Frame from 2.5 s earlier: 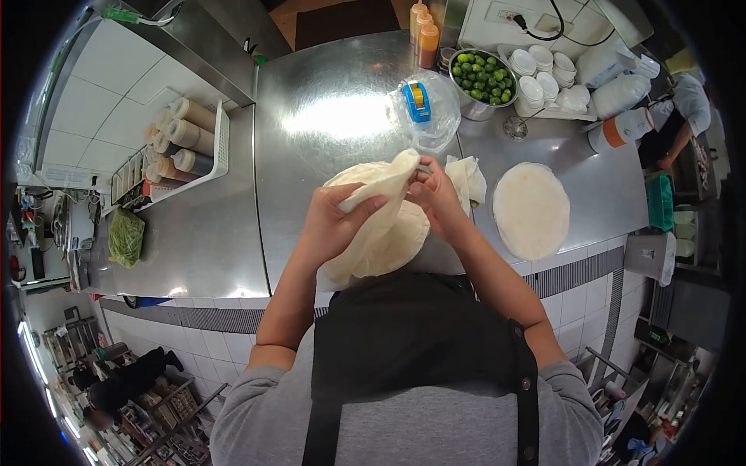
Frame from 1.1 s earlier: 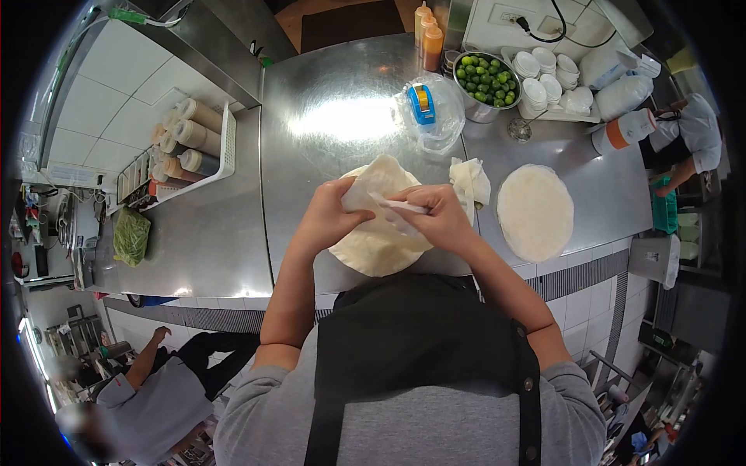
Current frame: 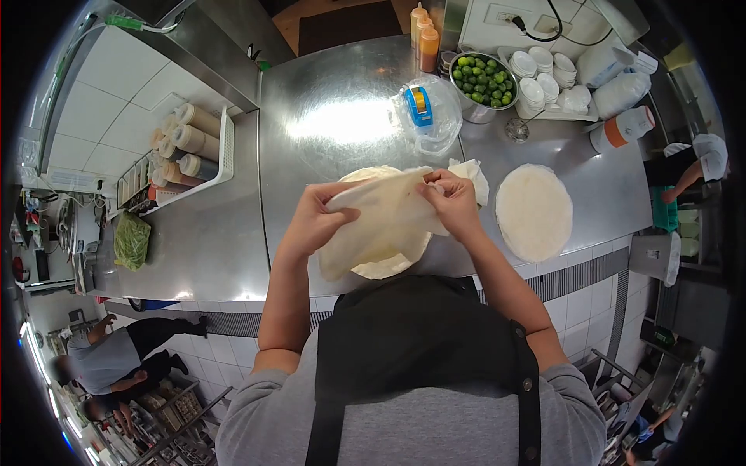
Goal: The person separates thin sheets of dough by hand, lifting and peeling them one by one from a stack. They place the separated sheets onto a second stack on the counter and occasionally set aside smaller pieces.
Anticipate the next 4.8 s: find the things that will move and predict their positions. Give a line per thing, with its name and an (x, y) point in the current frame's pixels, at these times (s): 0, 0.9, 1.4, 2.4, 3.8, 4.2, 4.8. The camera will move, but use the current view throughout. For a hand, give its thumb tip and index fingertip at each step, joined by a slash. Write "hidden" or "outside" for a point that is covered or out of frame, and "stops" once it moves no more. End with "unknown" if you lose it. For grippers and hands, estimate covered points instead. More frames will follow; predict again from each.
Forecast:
bunch of round dough sheets: (364, 230) (380, 222) (376, 214) (376, 213) hidden (348, 184) (371, 197)
thin round dough sheet: (399, 207) (405, 214) (409, 199) (410, 205) (536, 212) (541, 214) (533, 214)
left hand: (359, 217)/(372, 191) (379, 200)/(375, 192) (365, 184)/(365, 179) (366, 203)/(366, 193) unknown
right hand: (414, 192)/(418, 202) (408, 206)/(417, 214) (423, 180)/(417, 179) (422, 189)/(422, 195) (558, 236)/(561, 233) (551, 246)/(567, 228) (518, 212)/(545, 194)

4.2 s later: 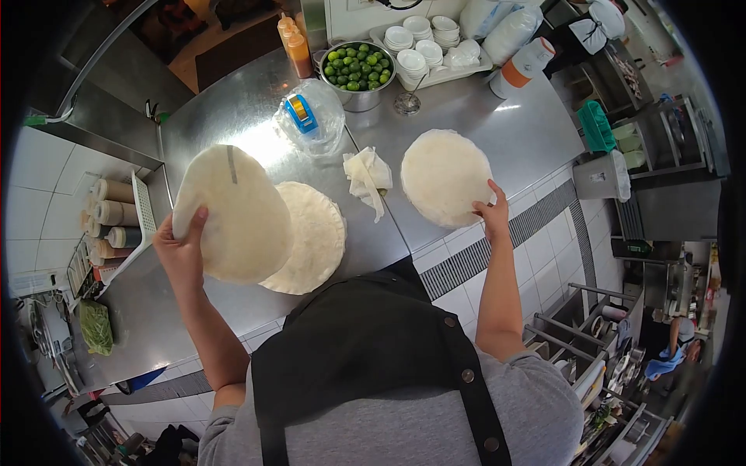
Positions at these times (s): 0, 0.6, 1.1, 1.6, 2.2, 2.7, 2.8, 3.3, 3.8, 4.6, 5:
bunch of round dough sheets: (233, 214) (253, 221) (285, 232) (291, 241) (294, 235) (295, 223) (298, 229) (282, 260) (280, 238) (271, 236) (265, 243)
thin round dough sheet: hidden hidden hidden hidden hidden hidden hidden hidden (298, 209) (277, 209) (299, 209)
left hand: (201, 208)/(198, 204) (227, 207)/(232, 204) (280, 224)/(287, 222) (282, 225)/(295, 227) (284, 224)/(295, 228) (256, 220)/(258, 223) (270, 223)/(271, 226) (278, 240)/(264, 221) (261, 220)/(266, 215) (269, 221)/(256, 203) (257, 218)/(257, 208)
right hand: (474, 205)/(487, 182) (428, 183)/(450, 156) (293, 214)/(290, 199) (294, 218)/(296, 220) (302, 232)/(310, 225) (333, 206)/(334, 209) (322, 217)/(323, 219) (285, 216)/(287, 221) (298, 205)/(298, 205) (273, 220)/(272, 219) (311, 205)/(311, 203)

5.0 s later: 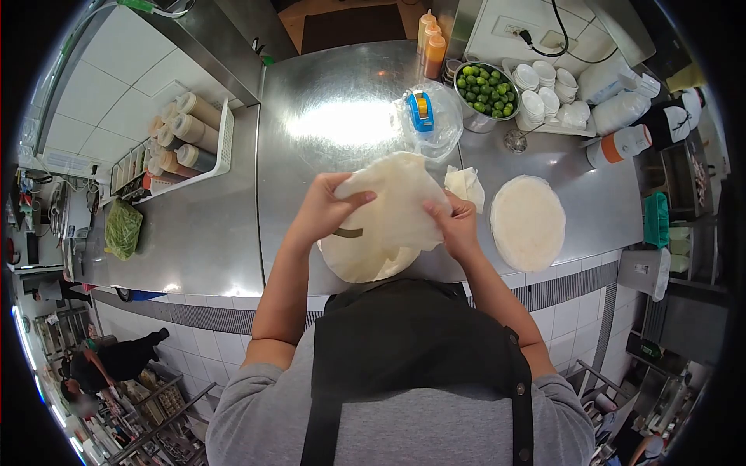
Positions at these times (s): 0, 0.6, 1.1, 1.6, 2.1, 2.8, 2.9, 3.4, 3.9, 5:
bunch of round dough sheets: (371, 224) (351, 217) (373, 233) (383, 231) (370, 214) (279, 170) (271, 186) (324, 184) (316, 182) (382, 224)
thin round dough sheet: (410, 204) (408, 213) (414, 222) (433, 203) (440, 209) (541, 217) (570, 227) (580, 216) (537, 225) (528, 228)
left hand: (374, 197)/(374, 188) (353, 185)/(355, 184) (386, 211)/(378, 196) (395, 197)/(393, 188) (360, 183)/(361, 188) (224, 147)/(240, 150) (246, 149)/(258, 156) (273, 155)/(282, 164) (287, 151)/(293, 161) (382, 198)/(381, 215)
right hand: (424, 205)/(423, 203) (426, 190)/(423, 195) (408, 211)/(403, 211) (432, 220)/(434, 183) (440, 187)/(440, 186) (571, 178)/(572, 190) (580, 187)/(583, 202) (617, 188)/(607, 189) (551, 245)/(564, 231) (499, 214)/(527, 198)

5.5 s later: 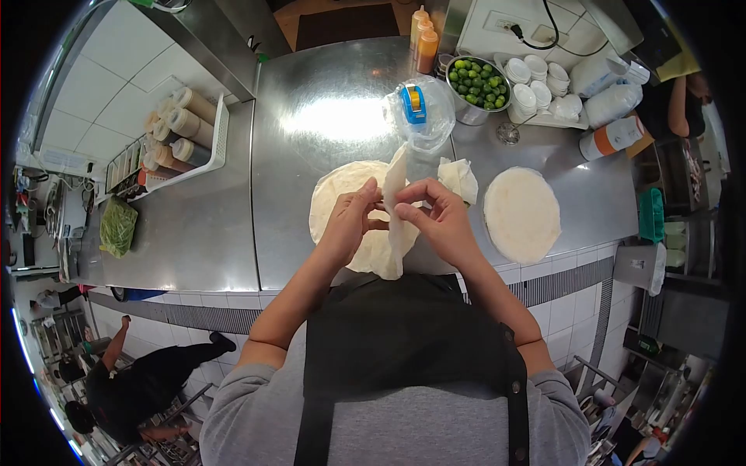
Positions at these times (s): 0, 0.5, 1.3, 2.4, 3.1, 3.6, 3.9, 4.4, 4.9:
bunch of round dough sheets: (393, 216) (400, 215) (398, 215) (392, 209) (388, 219) (393, 197) (397, 155) (363, 172) (386, 200)
left hand: (381, 186)/(395, 196) (397, 194)/(409, 196) (403, 197)/(414, 197) (393, 195)/(387, 198) (398, 187)/(384, 186) (364, 172)/(354, 186) (377, 205)/(372, 201) (382, 185)/(380, 167) (372, 201)/(380, 175)
right hand: (400, 208)/(401, 199) (406, 209)/(412, 199) (411, 207)/(416, 206) (414, 209)/(419, 211) (397, 202)/(410, 205) (405, 187)/(406, 186) (418, 179)/(411, 158) (403, 209)/(410, 191) (394, 181)/(408, 181)

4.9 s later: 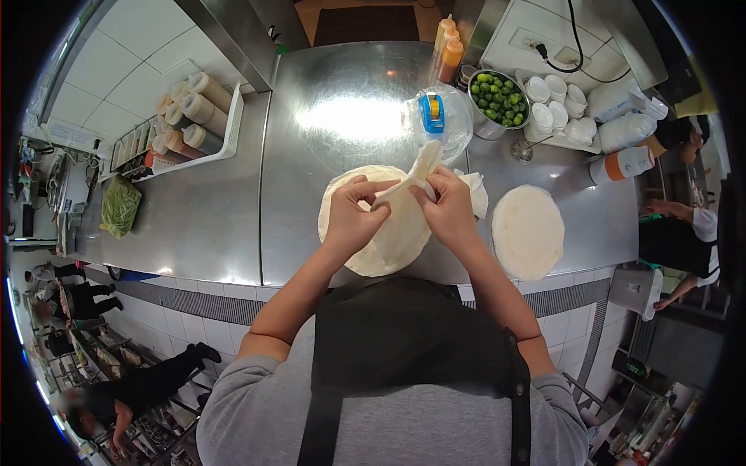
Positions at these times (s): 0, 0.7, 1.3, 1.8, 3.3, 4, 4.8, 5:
bunch of round dough sheets: (402, 210) (388, 211) (398, 226) (379, 230) (378, 222) (361, 218) (294, 143) (283, 169)
thin round dough sheet: hidden (404, 185) (421, 204) (398, 205) (409, 201) (407, 204) (528, 207) (563, 242)
left hand: (389, 210)/(398, 184) (367, 194)/(376, 164) (394, 210)/(409, 191) (386, 203)/(382, 174) (381, 195)/(385, 193) (377, 197)/(358, 184) (245, 123)/(244, 124) (279, 127)/(275, 125)
right hand: (412, 192)/(425, 193) (397, 195)/(400, 186) (414, 201)/(426, 197) (404, 221)/(399, 219) (415, 192)/(437, 185) (424, 193)/(424, 196) (589, 179)/(579, 184) (579, 202)/(582, 206)

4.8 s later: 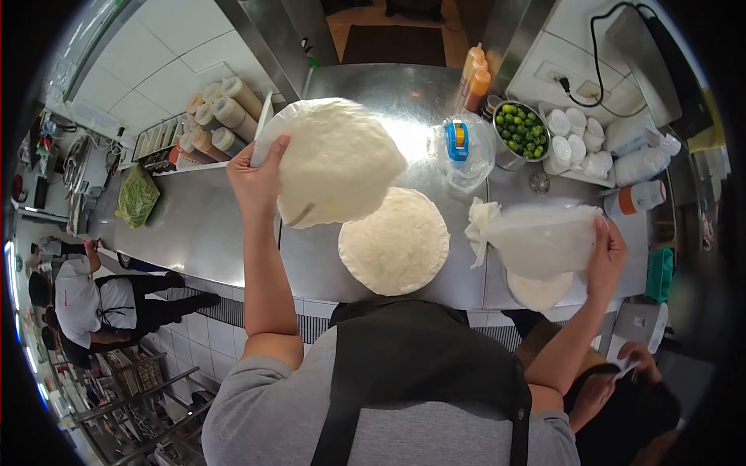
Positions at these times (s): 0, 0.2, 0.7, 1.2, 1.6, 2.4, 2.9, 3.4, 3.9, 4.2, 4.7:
bunch of round dough sheets: (329, 161) (315, 184) (355, 189) (349, 186) (362, 191) (370, 191) (350, 206) (371, 203) (393, 212) (405, 222) (416, 231)
thin round dough sheet: (543, 239) (573, 274) (552, 244) (538, 263) stops
left hand: (283, 136)/(281, 136) (316, 143)/(311, 141) (324, 151)/(319, 148) (341, 154)/(336, 152) (353, 156)/(347, 157) (365, 161)/(359, 160) (355, 175)/(350, 175) (365, 170)/(360, 172) (390, 184)/(394, 185) (411, 216)/(413, 212) (417, 221)/(425, 219)
right hand: (602, 215)/(592, 219) (592, 237)/(594, 240) (603, 252)/(596, 251) (570, 282)/(578, 280) (548, 292)/(570, 280) (526, 253)/(535, 252) (525, 246)/(529, 251) (538, 240)/(557, 231) (523, 237)/(546, 225) (448, 222)/(447, 208) (437, 217)/(434, 220)

